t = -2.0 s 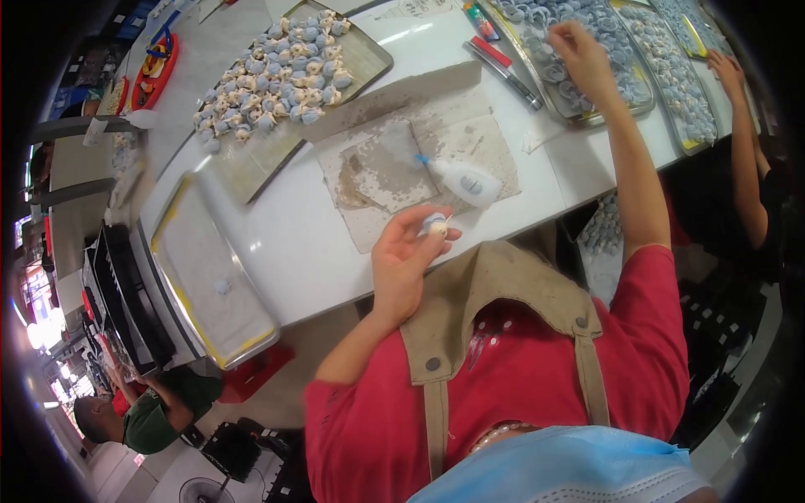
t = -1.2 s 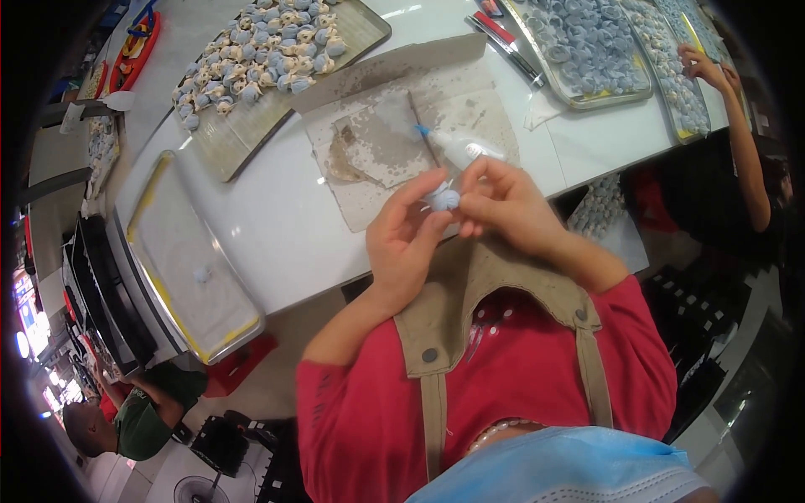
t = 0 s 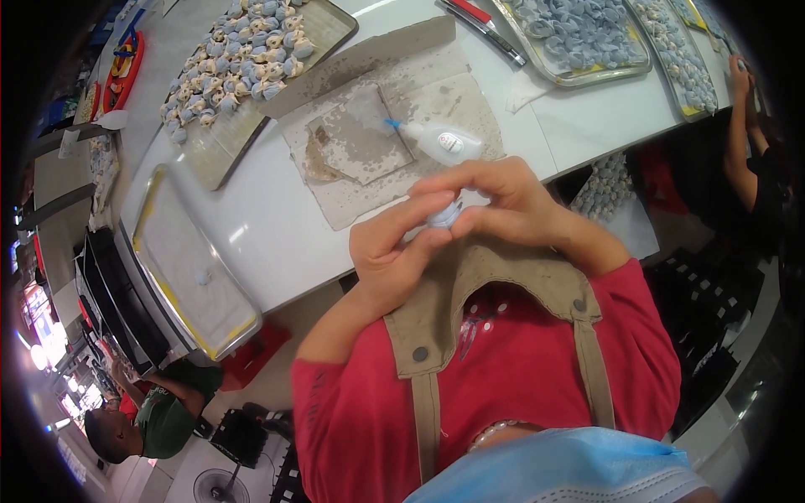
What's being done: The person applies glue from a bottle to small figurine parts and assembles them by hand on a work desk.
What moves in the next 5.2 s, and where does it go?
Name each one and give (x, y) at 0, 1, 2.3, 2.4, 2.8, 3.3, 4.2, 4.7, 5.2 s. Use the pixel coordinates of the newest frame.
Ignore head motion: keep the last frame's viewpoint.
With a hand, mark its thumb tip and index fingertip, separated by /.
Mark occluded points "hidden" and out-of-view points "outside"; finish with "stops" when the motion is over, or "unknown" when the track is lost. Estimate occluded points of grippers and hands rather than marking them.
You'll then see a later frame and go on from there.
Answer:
white glue bottle with blue nozzle: (444, 142) (447, 139) (486, 185) (485, 190) (467, 205) (483, 194) (442, 111) (440, 96) (440, 96)
small cream and blue figurine: (443, 214) hidden (231, 299) stops
small cream and blue figurine: hidden hidden (409, 195) (411, 199) (406, 202) (408, 200) (405, 209) (424, 208) (433, 190)
small blue figurine cap: hidden hidden hidden hidden hidden hidden hidden outside (482, 153)
left hand: (442, 232)/(441, 199) (204, 248)/(194, 242) (411, 213)/(398, 178) (411, 215)/(397, 182) (408, 220)/(394, 187) (408, 215)/(397, 187) (371, 213)/(391, 192) (406, 208)/(416, 189) (412, 193)/(423, 169)
right hand: (453, 230)/(425, 186) (451, 157)/(461, 119) (483, 189)/(500, 157) (479, 197)/(499, 165) (454, 210)/(479, 181) (471, 197)/(496, 172) (469, 93)/(475, 82) outside (471, 163)/(475, 127)

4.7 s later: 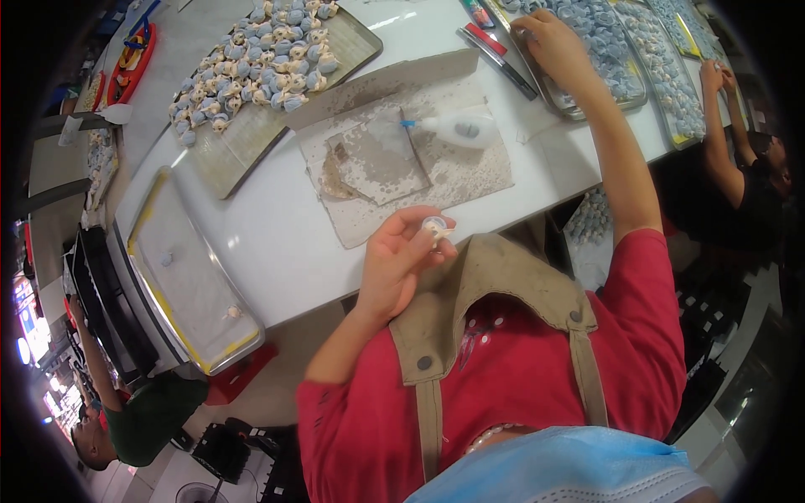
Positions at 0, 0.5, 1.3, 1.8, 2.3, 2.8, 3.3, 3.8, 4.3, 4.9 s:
white glue bottle with blue nozzle: (462, 130) (462, 130) (462, 130) (462, 130) (462, 130) (462, 130) (462, 130) (474, 125) (459, 139) (529, 190)
small cream and blue figurine: (434, 230) (442, 214) (436, 221) (440, 218) (445, 229) (454, 250) (450, 239) (292, 264) (181, 285) (181, 285)
small cream and blue figurine: hidden hidden hidden hidden hidden hidden hidden hidden (219, 142) (433, 216)
small blue figurine cap: (523, 34) (501, 183) (435, 226) (448, 220) (455, 229) (468, 251) (447, 250) hidden hidden hidden
left hand: (425, 231)/(433, 212) (432, 216)/(440, 193) (440, 241)/(432, 202) (452, 231)/(446, 195) (454, 243)/(451, 206) (466, 263)/(474, 233) (440, 262)/(440, 234) (203, 196)/(193, 193) (231, 144)/(224, 130) (435, 227)/(430, 197)
right hand: (528, 33)/(516, 19) (490, 191)/(496, 158) (458, 232)/(457, 225) (470, 229)/(473, 220) (471, 229)/(471, 206) (478, 273)/(457, 225) (452, 260)/(436, 220) (488, 127)/(495, 104) (470, 156)/(478, 126) (524, 188)/(535, 165)

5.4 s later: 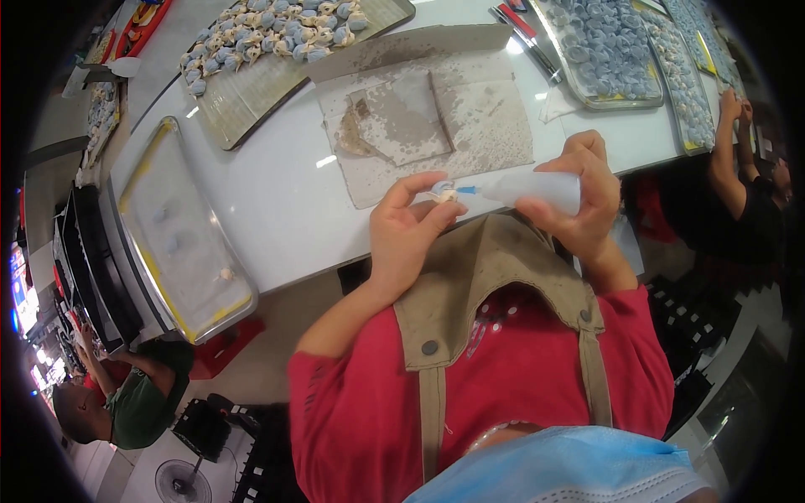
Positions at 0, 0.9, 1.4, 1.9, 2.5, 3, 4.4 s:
white glue bottle with blue nozzle: (536, 191) (543, 183) (506, 110) (494, 90) stops
small cream and blue figurine: (444, 192) (449, 191) (431, 188) (439, 184) (459, 170) (449, 174) (475, 205)
small blue figurine cap: hidden hidden hidden (561, 16) (506, 156) (452, 176) (483, 203)
left hand: (451, 207)/(442, 176) (451, 200)/(444, 174) (434, 199)/(423, 167) (445, 199)/(433, 164) (468, 187)/(455, 150) (457, 189)/(445, 151) (485, 220)/(483, 186)
right hand: (517, 200)/(544, 174) (525, 189)/(551, 170) (510, 107)/(517, 98) (569, 24)/(573, 13) (514, 165)/(506, 140) (479, 196)/(472, 161) (493, 215)/(476, 176)

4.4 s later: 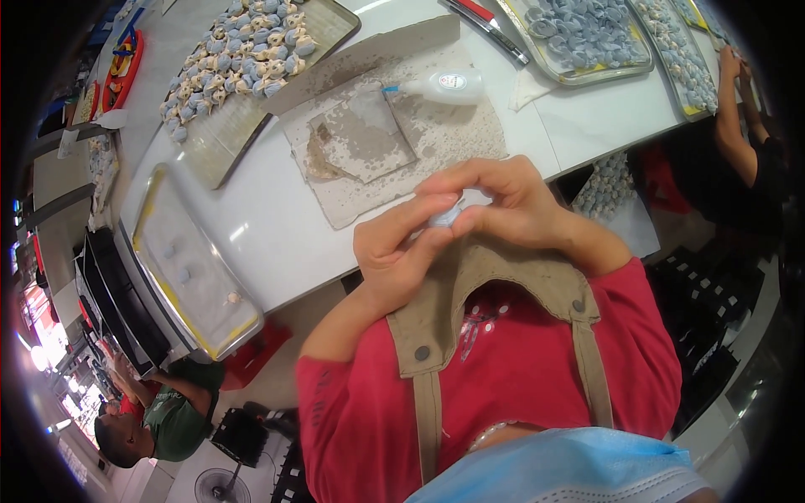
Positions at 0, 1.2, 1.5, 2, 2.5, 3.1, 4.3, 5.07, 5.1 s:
white glue bottle with blue nozzle: (448, 87) (448, 87) (449, 96) (502, 167) (468, 207) (485, 199) (419, 130) stops
small cream and blue figurine: (444, 214) hidden hidden (220, 286) stops
small cream and blue figurine: hidden hidden (206, 113) (408, 197) (406, 210) (408, 208) (417, 217) (427, 188) (427, 188)
small blue figurine cap: hidden hidden hidden hidden hidden hidden (544, 6) (470, 166) (467, 172)
left hand: (448, 232)/(444, 196) (215, 86)/(202, 77) (230, 104)/(208, 91) (416, 210)/(406, 179) (417, 222)/(405, 188) (412, 216)/(406, 188) (410, 225)/(418, 195) (431, 200)/(425, 165) (431, 201)/(425, 165)
right hand: (454, 226)/(433, 188) (466, 94)/(474, 64) (464, 109)/(471, 75) (500, 168)/(515, 137) (467, 206)/(490, 174) (478, 196)/(503, 170) (542, 8)/outside (478, 181)/(450, 146) (475, 188)/(451, 154)

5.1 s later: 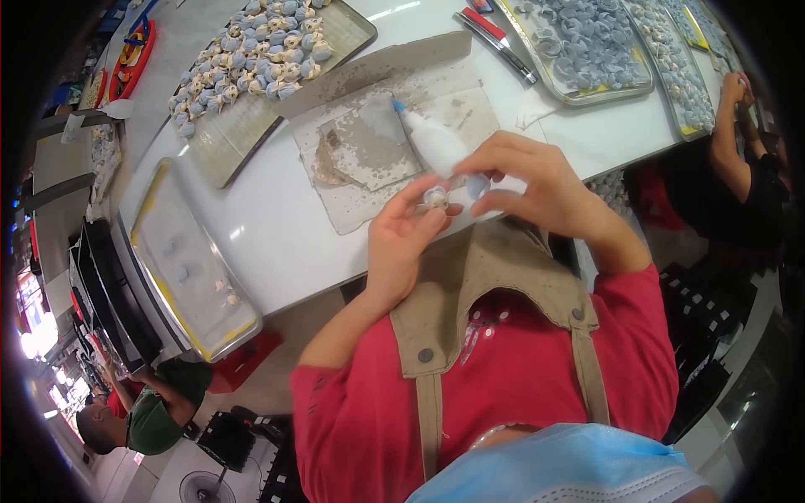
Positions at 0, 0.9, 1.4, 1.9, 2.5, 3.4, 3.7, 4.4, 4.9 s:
small cream and blue figurine: (435, 200) (431, 210) (439, 210) (436, 220) (443, 227) (438, 213) (438, 216) (445, 235) (426, 236)
small blue figurine cap: (477, 186) (431, 212) (443, 212) (441, 223) (443, 228) (439, 216) (436, 219) (446, 234) (423, 239)
left hand: (439, 212)/(434, 177) (438, 224)/(430, 187) (451, 227)/(440, 191) (446, 236)/(435, 196) (443, 241)/(442, 209) (447, 230)/(430, 186) (447, 236)/(434, 190) (449, 246)/(453, 217) (425, 250)/(424, 223)
right hand: (483, 202)/(463, 168) (458, 216)/(457, 206) (469, 215)/(468, 200) (459, 231)/(441, 184) (451, 237)/(431, 202) (459, 211)/(450, 197) (458, 217)/(453, 196) (459, 239)/(438, 206) (440, 244)/(426, 207)

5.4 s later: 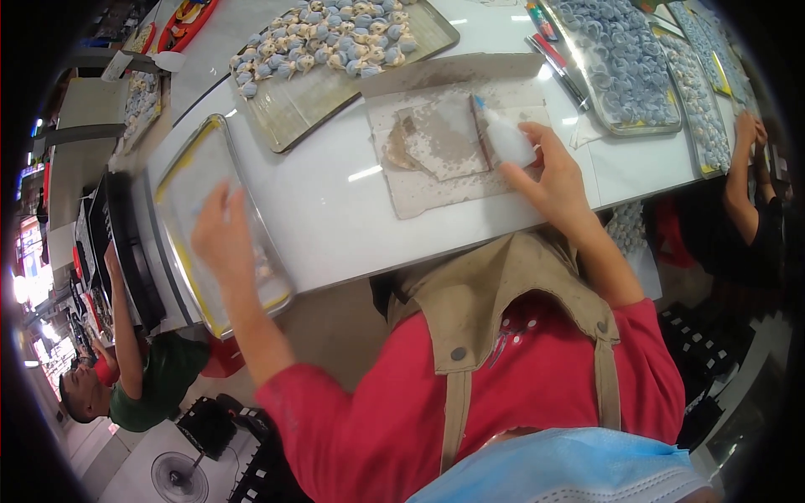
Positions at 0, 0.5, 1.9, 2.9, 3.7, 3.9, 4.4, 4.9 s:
white glue bottle with blue nozzle: (507, 138) (538, 135) (559, 208) (570, 180) (514, 146) stops
small cream and blue figurine: (331, 241) (213, 253) stops
small cream and blue figurine: hidden hidden (477, 208) (472, 204) (497, 210) (499, 204) (504, 207) (490, 199)
small blue figurine cap: hidden hidden hidden hidden (601, 72) (614, 66) (517, 200) (491, 199)
left hand: (239, 193)/(228, 181) (333, 70)/(333, 48) (488, 222)/(477, 190) (476, 213)/(467, 189) (493, 219)/(496, 194) (498, 214)/(500, 190) (501, 215)/(501, 182) (493, 210)/(488, 180)
right hand: (508, 168)/(526, 129) (537, 147)/(536, 134) (538, 210)/(564, 189) (551, 181)/(567, 165) (601, 74)/(609, 66) (611, 74)/(611, 63) (528, 209)/(520, 179) (511, 210)/(509, 194)

